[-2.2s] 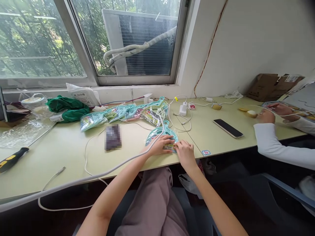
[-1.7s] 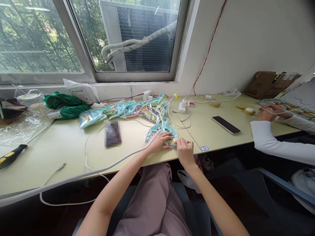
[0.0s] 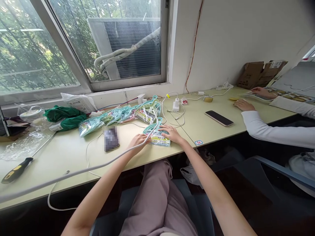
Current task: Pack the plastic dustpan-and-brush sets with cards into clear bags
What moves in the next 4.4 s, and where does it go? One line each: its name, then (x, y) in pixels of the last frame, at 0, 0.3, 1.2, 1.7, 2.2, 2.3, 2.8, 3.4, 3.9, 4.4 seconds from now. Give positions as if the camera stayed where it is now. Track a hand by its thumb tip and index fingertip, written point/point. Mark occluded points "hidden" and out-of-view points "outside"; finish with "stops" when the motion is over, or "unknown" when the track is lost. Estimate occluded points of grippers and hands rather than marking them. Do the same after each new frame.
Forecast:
teal plastic dustpan: (157, 135) (156, 135) (154, 147) (153, 147) (153, 137) (153, 136) (153, 137) (151, 139) (154, 142) (142, 135)
teal hand brush: (157, 133) (156, 134) (156, 146) (155, 146) (155, 138) (154, 137) (155, 137) (153, 139) (156, 142) (144, 134)
colorful printed card: (158, 140) (158, 140) (148, 153) (144, 152) (146, 136) (146, 135) (146, 137) (143, 139) (147, 142) (137, 136)
clear plastic bag: (157, 137) (157, 137) (153, 150) (152, 150) (154, 139) (154, 138) (156, 138) (163, 140) (168, 140) (175, 139)
left hand: (150, 141)/(152, 142) (150, 149)/(152, 150) (135, 141)/(137, 141) (139, 148)/(138, 152) (142, 133)/(142, 133) (143, 133)/(143, 130) (144, 139)/(143, 130) (146, 140)/(145, 134) (149, 142)/(148, 136) (138, 137)/(135, 132)
right hand: (162, 134)/(158, 130) (163, 134)/(159, 131) (163, 142)/(162, 136) (162, 139)/(166, 143) (167, 133)/(168, 138) (166, 132)/(168, 138) (167, 131)/(168, 135) (172, 133)/(171, 133) (165, 131)/(164, 129) (179, 127)/(179, 127)

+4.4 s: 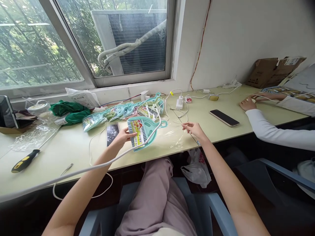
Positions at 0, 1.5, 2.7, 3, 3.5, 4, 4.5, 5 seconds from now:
teal plastic dustpan: (144, 132) (142, 135) (147, 139) (145, 136) (143, 133) (141, 132) stops
colorful printed card: (138, 133) (136, 137) (148, 146) (145, 144) (166, 141) (169, 139) stops
clear plastic bag: (176, 137) (195, 125) (178, 120) stops
left hand: (139, 134)/(137, 129) (138, 137)/(129, 131) (140, 130)/(138, 133) (138, 128)/(137, 132) (135, 127)/(135, 130) (136, 127)/(136, 129) (135, 124)/(136, 127) (135, 125)/(136, 129)
right hand: (181, 125)/(181, 126) (173, 126)/(177, 119) unknown

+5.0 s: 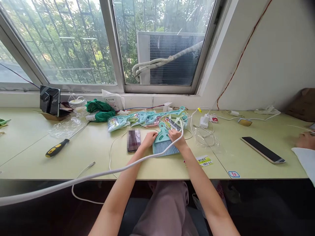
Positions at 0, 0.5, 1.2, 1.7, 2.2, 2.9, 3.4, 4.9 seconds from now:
teal plastic dustpan: (164, 141) (172, 145) (163, 139) (168, 142) stops
teal hand brush: (164, 141) (169, 144) (170, 129) (205, 145) (220, 176) (199, 170) (194, 164) (206, 171)
smartphone with lit screen: (134, 140) (134, 140) (134, 140) (135, 138) (134, 139) (105, 152) stops
thin white charging cable: (110, 159) (110, 159) (110, 159) (110, 159) (110, 159) (110, 159) (110, 159) (116, 113)
left hand: (158, 134)/(158, 138) (162, 137)/(162, 139) (157, 131)/(157, 132) (141, 141)/(130, 135) (145, 145)/(126, 135) (113, 158)/(91, 149) (110, 145)/(107, 138) (140, 126)/(136, 127)
right hand: (170, 134)/(170, 134) (166, 131)/(169, 137) (170, 128)/(171, 126) (212, 141)/(212, 135) (229, 174)/(227, 167) (206, 178)/(204, 168) (200, 168)/(199, 162) (203, 176)/(201, 178)

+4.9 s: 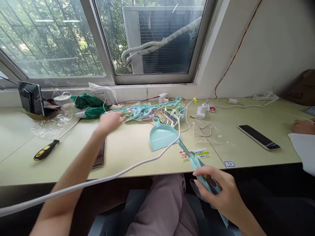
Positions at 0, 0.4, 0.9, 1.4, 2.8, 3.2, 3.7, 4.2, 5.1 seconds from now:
teal plastic dustpan: (163, 136) (160, 136) (148, 124) (139, 135) (136, 137) (136, 137) (136, 137) (136, 136) (140, 141)
teal hand brush: (201, 170) (201, 175) (188, 163) (175, 142) (169, 142) (169, 141) (173, 145) stops
left hand: (133, 121)/(129, 123) (149, 129)/(151, 129) (133, 124)/(135, 120) (131, 128)/(133, 125) (118, 120)/(121, 122) (130, 130)/(128, 130) (129, 131)/(129, 130) (129, 131)/(129, 129) (135, 132)/(133, 134)
right hand: (197, 176)/(195, 178) (196, 180)/(193, 179) (178, 166)/(175, 166) (157, 137)/(156, 137) (171, 134)/(170, 133) (173, 131)/(170, 131) (175, 135)/(166, 128) unknown

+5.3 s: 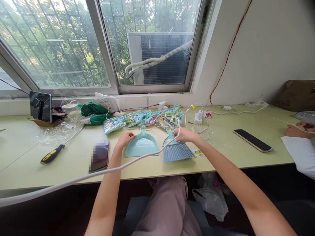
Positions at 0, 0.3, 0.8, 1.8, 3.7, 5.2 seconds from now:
teal plastic dustpan: (142, 144) (143, 145) (142, 146) (144, 145) (149, 143) (150, 143)
teal hand brush: (175, 147) (178, 143) (142, 146) (144, 143) (148, 141) (150, 142)
colorful printed card: (194, 153) (194, 153) (194, 153) (194, 153) (194, 153) (191, 162)
left hand: (137, 136)/(135, 138) (137, 134)/(135, 139) (139, 134)/(140, 136) (144, 135)/(147, 135) (149, 136)/(148, 136) (149, 136)/(146, 139)
right hand: (179, 139)/(179, 140) (172, 138)/(173, 140) (149, 139)/(148, 140) (148, 135)/(148, 129) (149, 132)/(149, 132) (193, 164)/(189, 161)

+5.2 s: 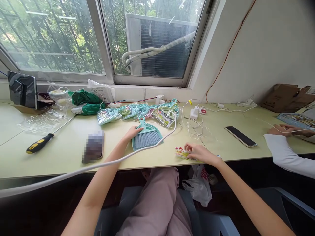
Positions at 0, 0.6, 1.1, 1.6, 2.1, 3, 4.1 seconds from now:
teal plastic dustpan: (146, 136) (144, 136) (144, 137) (144, 137) (145, 131) (154, 130) (156, 130)
teal hand brush: (146, 134) (144, 133) (143, 134) (143, 133) (144, 128) (152, 127) (154, 128)
colorful printed card: (186, 153) (143, 139) (144, 139) (144, 138) (146, 135) (157, 134) (162, 132)
left hand: (145, 129)/(142, 132) (145, 129)/(143, 131) (145, 129)/(141, 133) (145, 132)/(147, 129) (142, 134)/(145, 124) (152, 137)/(152, 126) (161, 142)/(157, 132)
right hand: (187, 156)/(184, 153) (146, 137)/(142, 134) (146, 136)/(143, 135) (147, 136)/(147, 127) (154, 133)/(153, 127) (163, 128)/(165, 126) (159, 133)/(161, 130)

